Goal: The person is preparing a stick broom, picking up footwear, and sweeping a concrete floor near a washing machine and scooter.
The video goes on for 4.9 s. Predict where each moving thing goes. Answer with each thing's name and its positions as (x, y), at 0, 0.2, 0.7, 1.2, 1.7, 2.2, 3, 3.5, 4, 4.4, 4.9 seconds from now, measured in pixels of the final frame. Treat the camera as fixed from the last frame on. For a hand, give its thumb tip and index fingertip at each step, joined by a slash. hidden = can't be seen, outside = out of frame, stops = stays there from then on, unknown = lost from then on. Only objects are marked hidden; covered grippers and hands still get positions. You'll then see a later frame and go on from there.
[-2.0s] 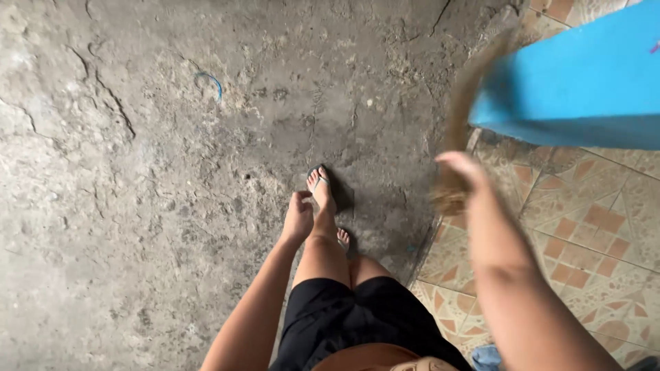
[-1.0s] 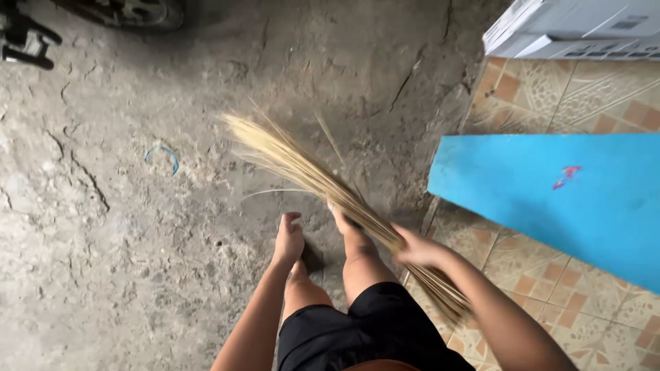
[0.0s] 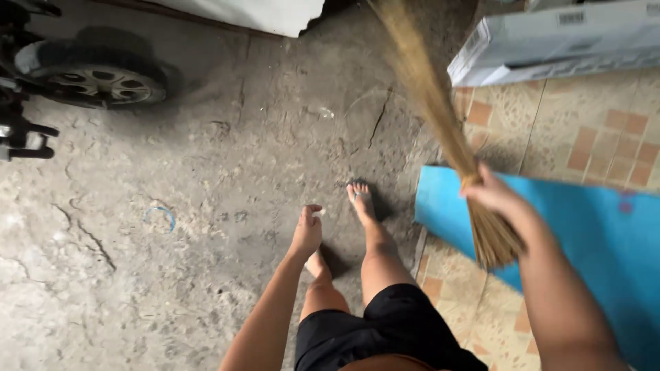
stick broom: (445, 129) (497, 42) (529, 47) (491, 83) (396, 98) (353, 124) (295, 222) (272, 176) (237, 146) (243, 158) (102, 241)
clear plastic scrap: (326, 112) (326, 112) (326, 112) (326, 112) (326, 112) (275, 143) (188, 195) (187, 189) stops
left hand: (315, 220)/(317, 209) (327, 196)/(328, 187) (356, 167)/(355, 158) (366, 160)/(365, 152) (353, 167)/(351, 157) (337, 203)/(335, 190) (278, 267)/(270, 254) (276, 241)/(269, 233) (250, 229)/(240, 223) (229, 256)/(220, 248) (190, 311)/(184, 301)
right hand: (460, 194)/(469, 162) (488, 87)/(496, 78) (565, 89)/(555, 66) (537, 111)/(522, 78) (439, 129)/(430, 103) (382, 155)/(379, 137) (361, 253)/(343, 227) (317, 191)/(312, 168) (266, 171)/(268, 160) (286, 192)/(282, 168) (144, 260)/(146, 248)

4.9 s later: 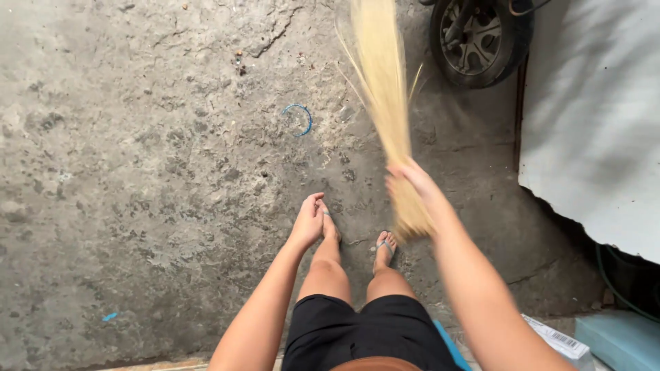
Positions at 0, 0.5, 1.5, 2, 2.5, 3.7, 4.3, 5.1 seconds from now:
stick broom: (393, 124) (321, 160) (355, 81) (402, 234) (401, 67) (261, 153) (264, 117) outside
left hand: (318, 209)/(319, 195) (281, 191)/(279, 176) (297, 203)/(289, 188) (347, 222)/(329, 229) (364, 212)/(348, 217) (270, 169)/(262, 172) (236, 115)/(231, 117) (196, 3)/(198, 0)
right hand: (388, 173)/(390, 164) (316, 166)/(311, 177) (368, 132)/(364, 96) (453, 213)/(435, 214) (444, 97)/(432, 84) (301, 135)/(297, 137) (312, 92)/(300, 97) (304, 31)/(314, 27)

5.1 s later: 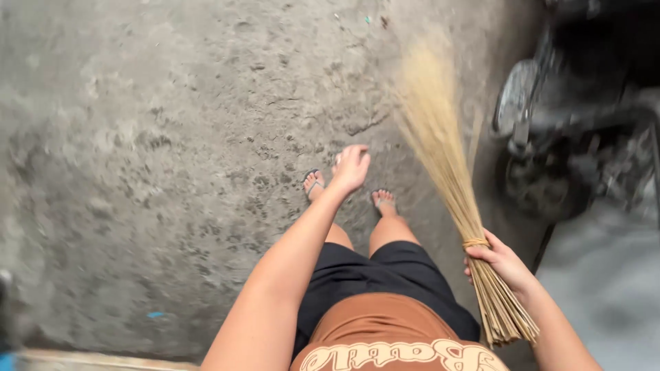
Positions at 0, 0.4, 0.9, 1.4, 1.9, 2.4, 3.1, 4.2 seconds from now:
stick broom: (459, 196) (343, 144) (375, 170) (347, 96) (309, 121) (255, 174) (205, 120) (71, 259)
left hand: (365, 159)/(361, 150) (292, 153)/(291, 145) (299, 149)/(301, 142) (267, 155)/(263, 147) (275, 165)/(266, 159) (224, 168)/(218, 172) (159, 208)/(161, 212) (147, 229)/(144, 226)
right hand: (466, 249)/(464, 231) (329, 139)/(323, 149) (349, 178)/(347, 180) (350, 152)/(354, 140) (353, 139)/(346, 139) (315, 180)/(299, 173) (252, 132)/(245, 121) (94, 242)/(97, 245)

